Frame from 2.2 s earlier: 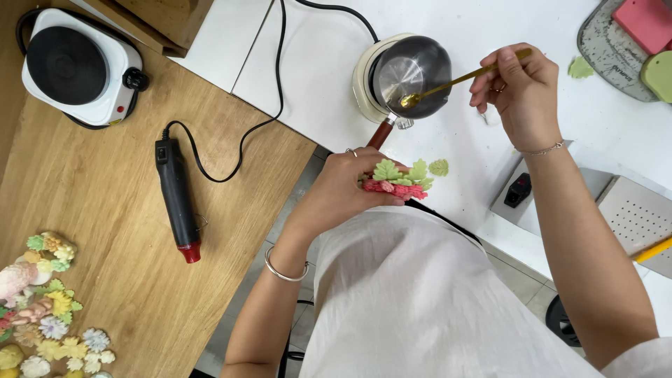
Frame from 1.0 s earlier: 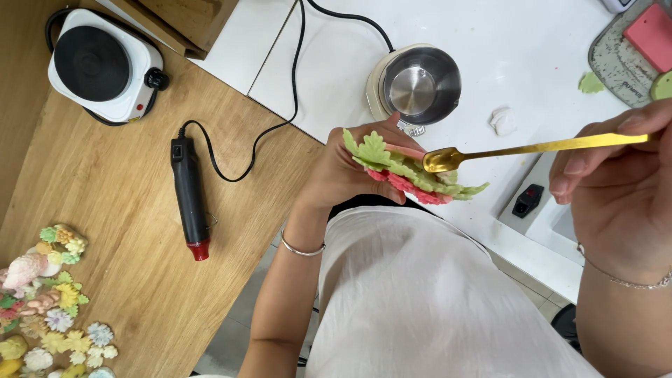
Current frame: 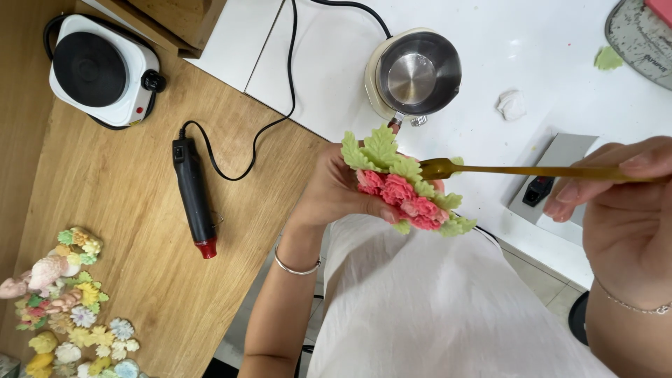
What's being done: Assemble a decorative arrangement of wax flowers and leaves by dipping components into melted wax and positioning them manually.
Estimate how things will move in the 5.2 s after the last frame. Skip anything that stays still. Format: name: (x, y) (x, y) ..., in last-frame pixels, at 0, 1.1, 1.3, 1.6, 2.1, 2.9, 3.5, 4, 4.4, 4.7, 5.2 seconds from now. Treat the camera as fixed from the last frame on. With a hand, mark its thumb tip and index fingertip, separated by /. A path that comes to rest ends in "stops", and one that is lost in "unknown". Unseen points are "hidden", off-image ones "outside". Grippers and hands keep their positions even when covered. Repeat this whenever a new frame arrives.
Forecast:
pink wax flower arrangement with green leaves: (401, 187) (397, 200) (395, 201) (385, 200) (421, 207) (450, 234) (451, 241) (450, 241) (450, 239) (448, 234) (452, 228)
long gold spoon: (536, 171) (559, 161) (486, 106) (463, 101) (451, 92) stops
small green wax leaf: (465, 169) (465, 169) (465, 169) (465, 169) (474, 190) (490, 230) (492, 239) (489, 241) (490, 239) (490, 232) (488, 228)
left hand: (398, 213)/(401, 167) (397, 231)/(410, 170) (396, 230)/(402, 192) (383, 224)/(382, 188) (417, 230)/(423, 198) (443, 258)/(451, 218) (443, 272)/(452, 237) (444, 275)/(453, 238) (445, 275)/(458, 236) (441, 266)/(452, 232) (452, 260)/(464, 219)
right hand: outside/(618, 171) (660, 219)/(629, 186) (514, 107)/(498, 107) (497, 109)/(493, 91) (469, 175)/(470, 165) (514, 231)/(515, 214) (528, 243)/(529, 219) (522, 248)/(522, 228) (522, 247)/(525, 226) (521, 235)/(527, 217) (518, 230)/(526, 212)

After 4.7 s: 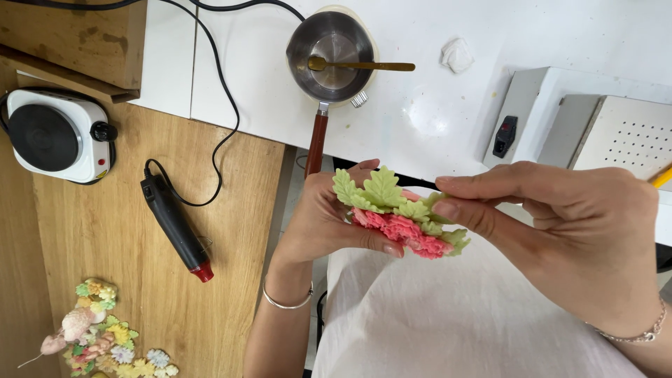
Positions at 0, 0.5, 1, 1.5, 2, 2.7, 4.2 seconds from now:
pink wax flower arrangement with green leaves: (396, 216) (393, 210) (392, 208) (401, 210) (408, 213) (413, 214) (428, 216)
small green wax leaf: (438, 204) (434, 200) (434, 197) (444, 201) (452, 204) (453, 205) (472, 207)
left hand: (397, 250)/(398, 214) (400, 244)/(404, 198) (400, 240)/(400, 195) (407, 245)/(410, 196) (414, 246)/(418, 200) (418, 247)/(425, 197) (432, 249)/(437, 201)
right hand: (454, 205)/(456, 184) (448, 201)/(454, 179) (449, 204)/(454, 181) (460, 210)/(465, 190) (470, 216)/(475, 192) (479, 219)/(483, 195) (498, 222)/(500, 199)

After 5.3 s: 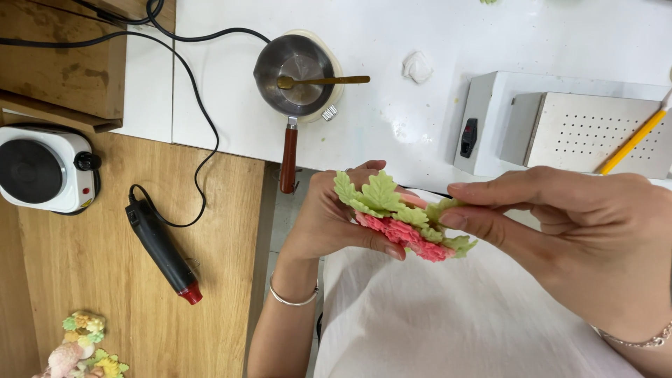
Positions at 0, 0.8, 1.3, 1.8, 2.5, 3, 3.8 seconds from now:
pink wax flower arrangement with green leaves: (399, 218) (397, 218) (374, 221) (299, 224) (334, 192) (342, 194) (339, 194)
long gold spoon: (323, 81) (323, 81) (323, 81) (323, 81) (331, 92) (341, 108) (349, 99)
steel melting pot with wooden handle: (294, 76) (294, 76) (294, 76) (294, 76) (303, 89) (304, 100) (300, 103)
small green wax leaf: (444, 210) (437, 209) (425, 204) (377, 129) (380, 132) stops
left hand: (400, 253)/(398, 213) (398, 255)/(399, 213) (381, 254)/(386, 188) (313, 253)/(307, 220) (337, 209)/(333, 183) (347, 210)/(343, 192) (345, 213)/(342, 194)
right hand: (472, 213)/(468, 187) (453, 213)/(457, 189) (447, 210)/(454, 187) (380, 119)/(385, 119) (348, 102)/(347, 84) (369, 81)/(399, 72) (373, 86)/(358, 95)

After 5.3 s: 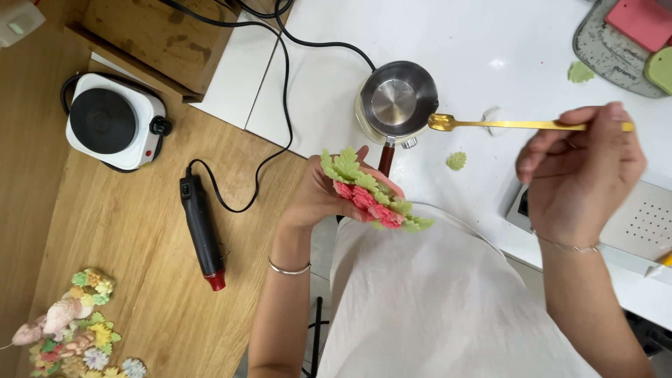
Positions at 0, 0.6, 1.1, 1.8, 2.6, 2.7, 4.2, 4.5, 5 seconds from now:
pink wax flower arrangement with green leaves: (370, 193) (401, 181) (403, 179) (400, 175) (378, 183) (377, 184) (412, 225) stops
long gold spoon: (530, 125) (541, 181) (532, 195) (528, 196) (431, 113) (421, 114) (422, 105) stops
small green wax leaf: (456, 161) (456, 161) (456, 161) (456, 161) (456, 161) (456, 161) (451, 217) stops
left hand: (369, 219)/(369, 186) (395, 216)/(405, 170) (395, 214)/(406, 165) (395, 206)/(402, 165) (377, 213)/(382, 180) (374, 213)/(378, 179) (403, 252)/(413, 205) (403, 254)/(411, 212) (405, 253)/(414, 206)
right hand: (622, 112)/(568, 139) outside/(616, 193) outside/(614, 202) (656, 226)/(606, 210) (455, 112)/(442, 109) (452, 114)/(439, 108) (452, 214)/(449, 197) (462, 222)/(450, 209) (454, 222)/(449, 205)

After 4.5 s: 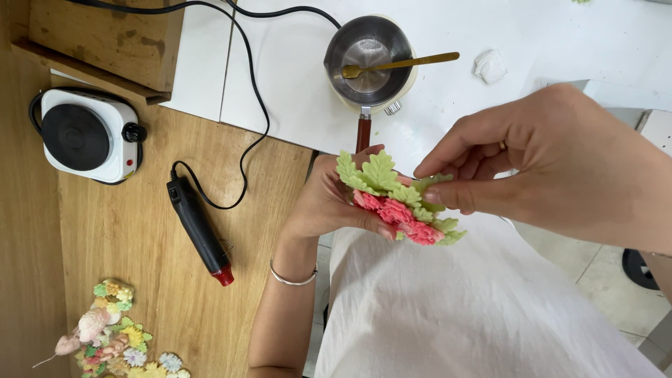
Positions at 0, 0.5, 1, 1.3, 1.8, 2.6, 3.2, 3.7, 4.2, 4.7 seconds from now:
pink wax flower arrangement with green leaves: (397, 202) (399, 202) (397, 200) (398, 194) (399, 182) (401, 167) (410, 134) (503, 142) (525, 196) (446, 213)
small green wax leaf: (429, 190) (431, 189) (429, 183) (430, 186) (431, 167) (435, 141) (427, 90) (522, 94) (555, 179) (459, 220)
small green wax leaf: outside outside outside outside outside outside outside outside outside (467, 117)
left hand: (389, 233)/(393, 187) (392, 231)/(395, 179) (393, 232)/(397, 183) (394, 223)/(398, 169) (399, 213)/(399, 172) (403, 195)/(398, 160) (397, 147)/(401, 131) (489, 158)/(491, 139) (511, 237)/(517, 176) (413, 220)/(448, 190)
right hand: (438, 196)/(426, 182) (430, 196)/(427, 177) (434, 190)/(431, 176) (443, 162)/(429, 160) (437, 141)/(443, 151) (470, 86)/(448, 112) outside outside outside (476, 110)/(481, 116)

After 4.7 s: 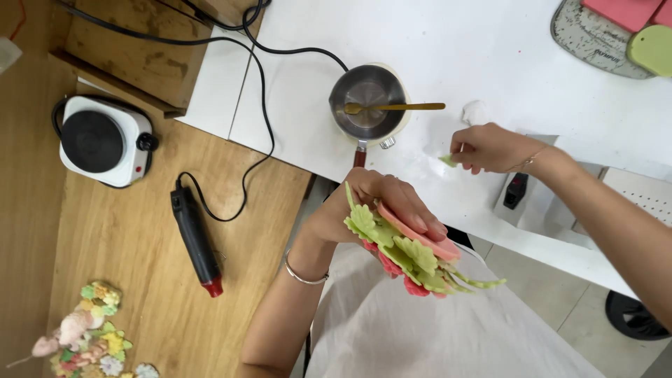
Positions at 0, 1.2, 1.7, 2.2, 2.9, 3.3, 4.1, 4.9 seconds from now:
pink wax flower arrangement with green leaves: (412, 246) (365, 219) (375, 222) (366, 228) (335, 191) (348, 192) (350, 186) (352, 185)
long gold spoon: (394, 107) (405, 119) (416, 124) (442, 119) (484, 126) (512, 190) (490, 230) (501, 172)
steel melting pot with wooden handle: (368, 103) (382, 118) (383, 124) (379, 116) (367, 112) stops
small green wax leaf: (417, 253) (385, 205) (396, 210) (389, 211) (356, 205) (376, 212) (379, 207) (380, 207)
small green wax leaf: (448, 161) (422, 160) stops
left hand: (384, 250)/(415, 226) (362, 234)/(368, 211) (375, 237)/(376, 218) (361, 241)/(367, 217) (333, 197)/(331, 175) (338, 208)/(348, 178) (341, 207)/(347, 170) (339, 208)/(348, 170)
right hand: (456, 155)/(461, 161) (440, 114)/(426, 112) (457, 107)/(443, 118) (500, 100)/(475, 114) (558, 123)/(522, 141) (628, 206)/(578, 233) (598, 288)/(557, 262) unknown

